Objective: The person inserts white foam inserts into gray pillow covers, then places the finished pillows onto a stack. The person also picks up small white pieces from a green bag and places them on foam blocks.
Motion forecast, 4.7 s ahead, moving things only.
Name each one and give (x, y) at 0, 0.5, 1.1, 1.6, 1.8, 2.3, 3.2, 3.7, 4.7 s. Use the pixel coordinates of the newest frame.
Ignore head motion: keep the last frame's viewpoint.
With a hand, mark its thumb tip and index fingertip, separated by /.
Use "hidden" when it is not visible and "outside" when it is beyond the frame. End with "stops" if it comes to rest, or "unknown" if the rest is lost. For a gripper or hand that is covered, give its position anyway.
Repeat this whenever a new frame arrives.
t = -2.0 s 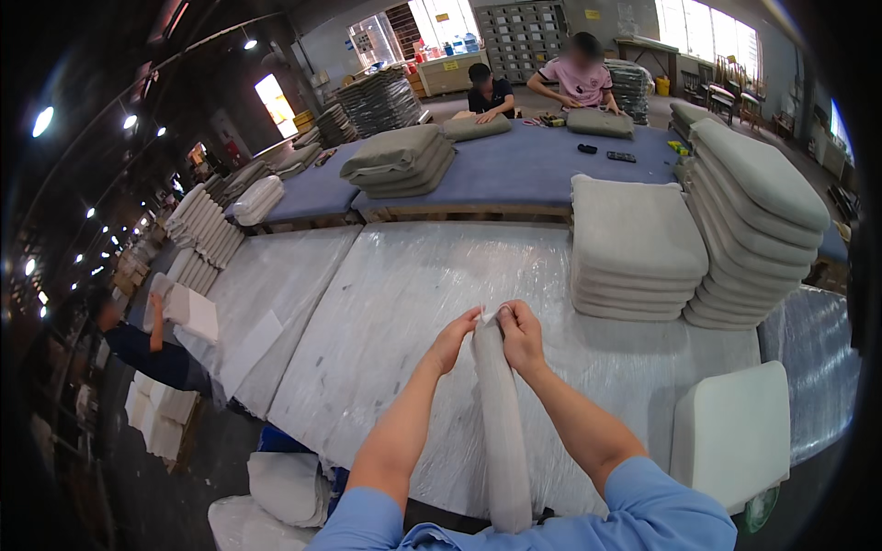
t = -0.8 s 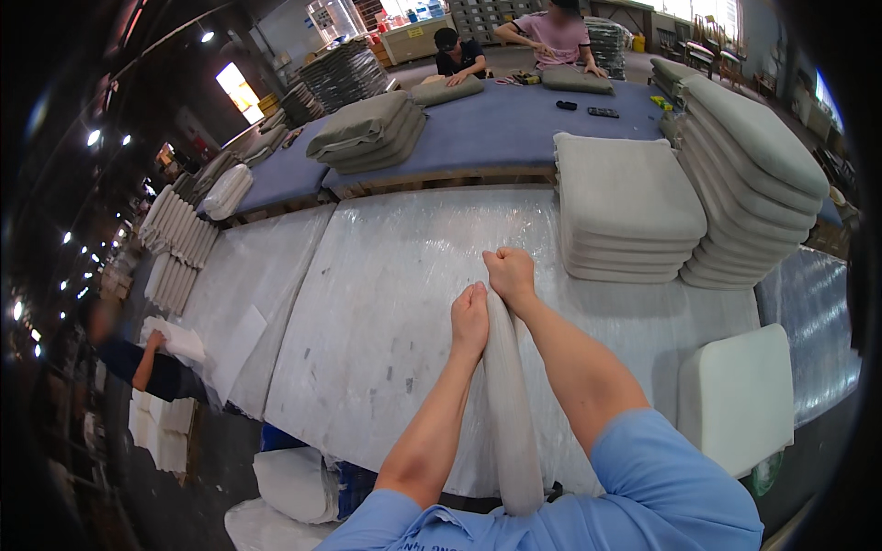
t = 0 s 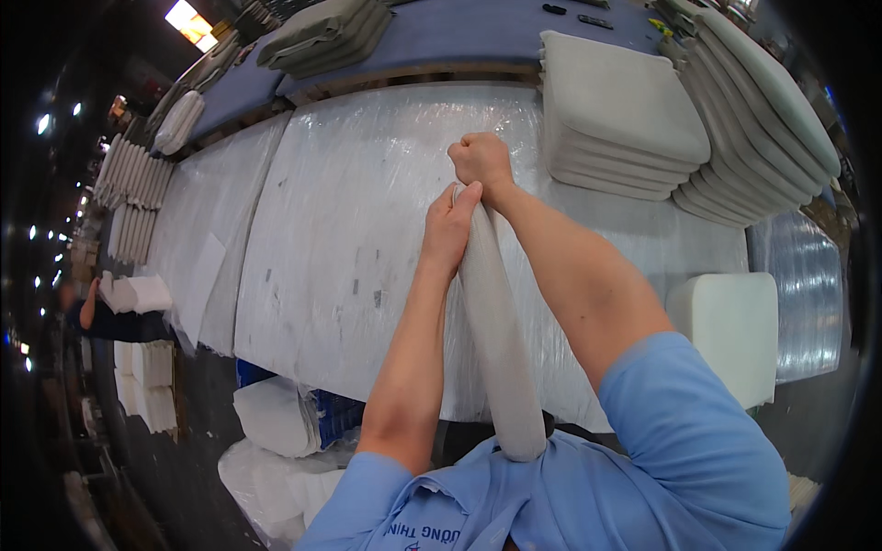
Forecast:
gray covered pillow: (496, 331) (497, 319) (492, 315) (469, 315) (466, 322) (473, 329) (486, 321) (483, 320) (478, 312)
left hand: (475, 187)/(484, 200) (445, 204)/(459, 188) (442, 165)/(445, 173) (429, 154)/(428, 174) (409, 167)/(426, 182) (432, 178)/(455, 200) (437, 189)/(451, 200) (436, 188)/(448, 189) (423, 163)/(437, 175)
right hand: (457, 150)/(462, 158) (446, 177)/(447, 177) (436, 205)/(447, 211) (423, 198)/(433, 208) (433, 179)/(439, 198) (437, 150)/(439, 167) (445, 172)/(447, 191) (450, 157)/(458, 183) (430, 172)/(437, 181)

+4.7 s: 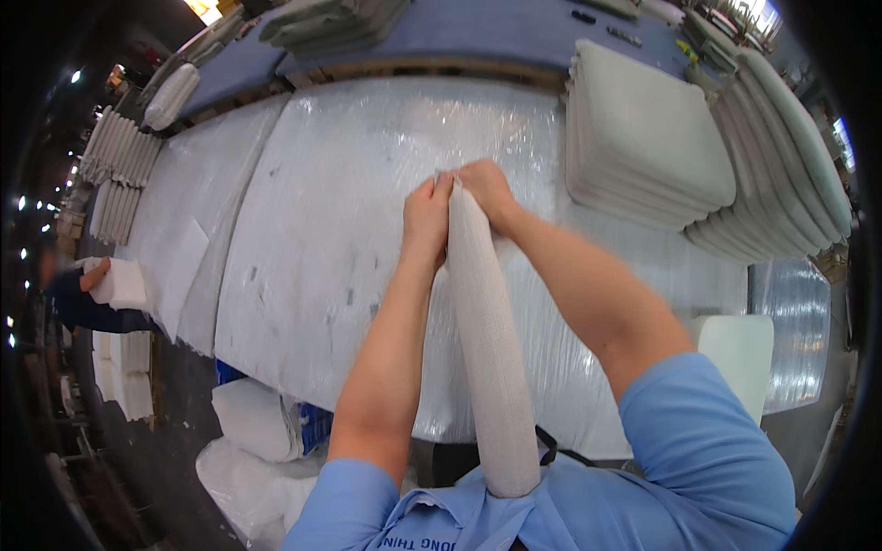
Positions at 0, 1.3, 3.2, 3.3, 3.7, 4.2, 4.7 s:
gray covered pillow: (491, 344) (450, 378) (517, 433) (517, 434) (517, 444) (525, 436) (522, 438)
left hand: (446, 172)/(458, 186) (320, 320)/(348, 303) (448, 388)/(450, 388) (448, 387)/(450, 386) (449, 389)/(448, 389) (449, 380)/(446, 383) (451, 381)/(445, 379)
right hand: (448, 181)/(453, 190) (553, 349)/(543, 366) (496, 360)/(500, 358) (494, 357)/(499, 355) (487, 351)/(497, 352) (519, 341)/(522, 338) (518, 327)/(521, 315)

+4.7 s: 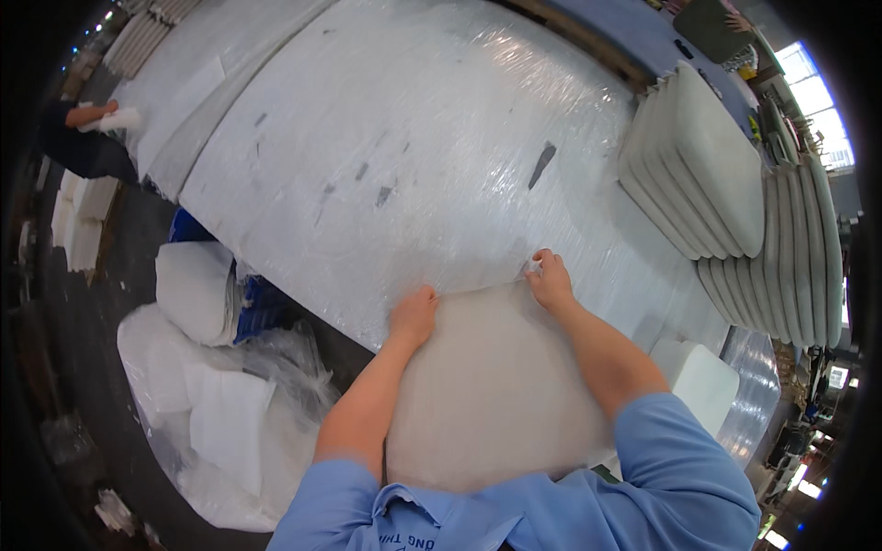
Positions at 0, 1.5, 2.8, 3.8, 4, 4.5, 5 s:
gray covered pillow: (493, 388) (515, 330) (555, 412) (446, 417) (440, 412) (430, 412) (428, 399)
left hand: (438, 300)/(431, 297) (341, 345)/(386, 337) (433, 415)/(448, 386) (377, 391)/(393, 372) (387, 366)/(397, 343) (395, 338)/(395, 312) (395, 305)/(375, 277)
right hand: (528, 269)/(534, 259) (661, 277)/(638, 266) (600, 433)/(638, 398) (486, 460)/(509, 429) (491, 430)/(517, 402) (484, 377)/(513, 358) (520, 363)/(545, 360)

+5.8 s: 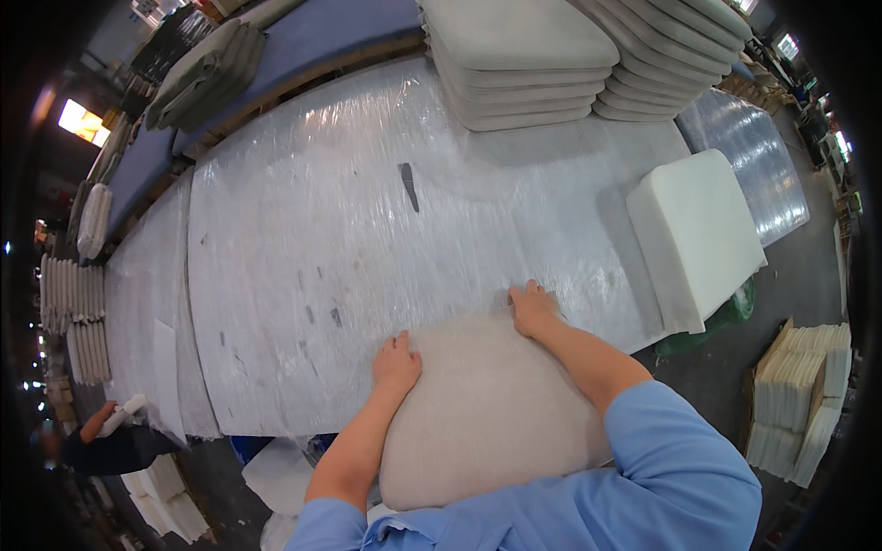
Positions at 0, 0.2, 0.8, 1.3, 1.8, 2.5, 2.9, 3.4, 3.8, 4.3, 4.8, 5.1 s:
gray covered pillow: (489, 410) (493, 411) (498, 411) (484, 402) (490, 401) (480, 403) (482, 406) (502, 401) (504, 403) (500, 398) (496, 372) (481, 356)
left hand: (419, 354)/(405, 330) (443, 340)/(439, 312) (458, 335)/(449, 324) (420, 327)/(411, 331) (417, 316)/(414, 324) (404, 332)/(397, 338) (402, 335)/(396, 338) (427, 375)/(422, 356) (454, 385)/(444, 363) (407, 370)/(404, 358) (321, 402)/(350, 374) (314, 370)/(355, 351)
right hand: (522, 313)/(519, 298) (521, 306)/(518, 302) (532, 307)/(534, 307) (532, 290)/(531, 296) (532, 286)/(534, 294) (545, 288)/(543, 298) (546, 285)/(545, 294) (557, 335)/(552, 324) (548, 373)/(537, 354) (539, 316)/(531, 312) (640, 288)/(597, 300) (636, 295)/(601, 299)

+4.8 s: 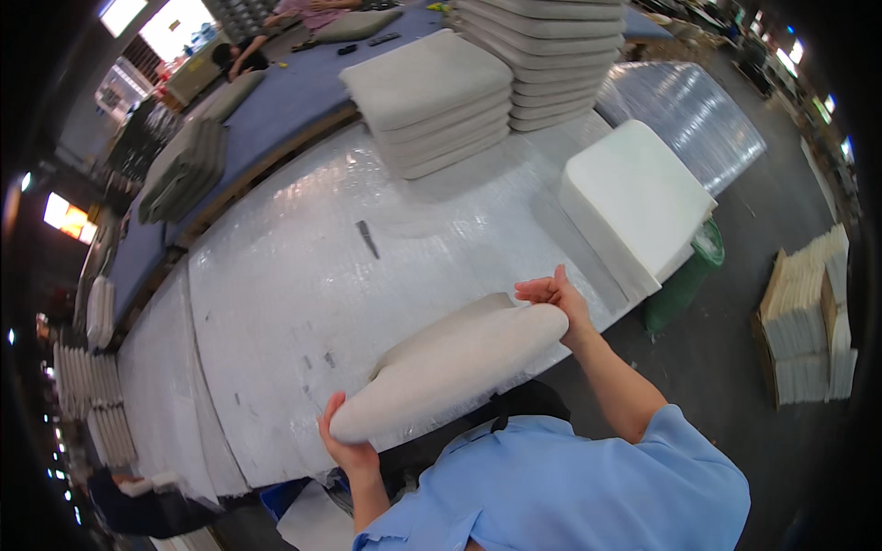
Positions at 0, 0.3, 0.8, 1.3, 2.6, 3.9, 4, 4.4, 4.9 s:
gray covered pillow: (448, 366) (429, 354) (442, 358) (428, 368) (443, 329) (440, 312) (441, 310) (440, 313) (459, 307)
left hand: (317, 421)/(337, 395) (307, 396)/(338, 376) (339, 394)/(354, 380) (327, 366)/(333, 347) (418, 334)/(419, 303) (377, 178)/(417, 190) (383, 182)/(419, 199) (389, 184)/(422, 202) (408, 176)/(441, 204)
right hand: (558, 266)/(522, 288) (543, 271)/(519, 285) (547, 269)/(524, 289) (534, 341)/(517, 324) (429, 268)/(462, 221) (406, 160)/(413, 175) (405, 158)/(417, 176) (398, 160)/(413, 174) (422, 156)/(432, 169)

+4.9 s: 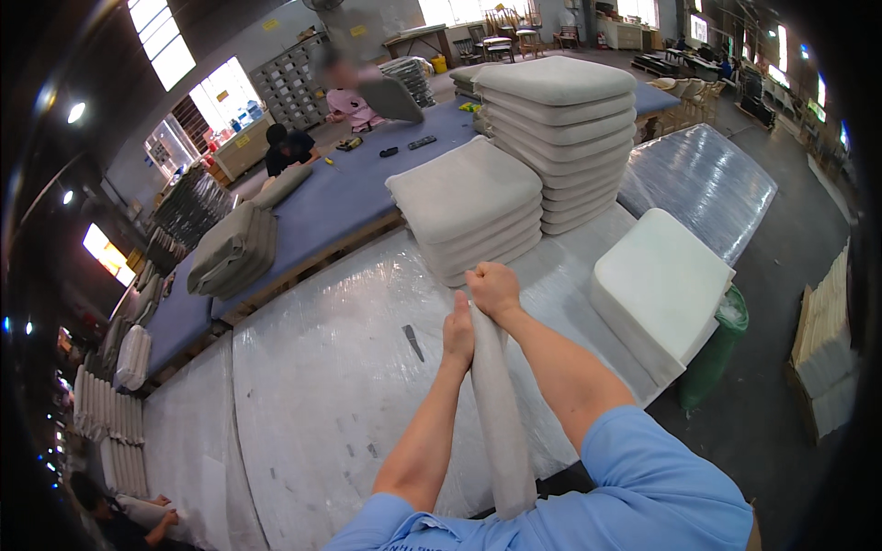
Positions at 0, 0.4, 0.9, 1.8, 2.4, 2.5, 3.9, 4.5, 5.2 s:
gray covered pillow: (499, 406) (496, 417) (497, 413) (488, 406) (490, 405) (490, 406) (484, 413) (476, 411) (484, 417)
left hand: (455, 291)/(483, 315) (479, 302)/(487, 319) (476, 300)/(486, 312) (454, 316)/(457, 289) (461, 318)/(459, 313) (462, 318)/(460, 313) (441, 296)/(450, 303) (465, 307)/(463, 320) (476, 300)/(470, 315)
right hand: (466, 271)/(475, 283) (465, 277)/(475, 288) (463, 281)/(479, 292) (478, 300)/(481, 299) (482, 310)/(479, 307) (481, 309)/(479, 307) (450, 294)/(455, 304) (480, 461)/(488, 455) (466, 390)/(475, 380)

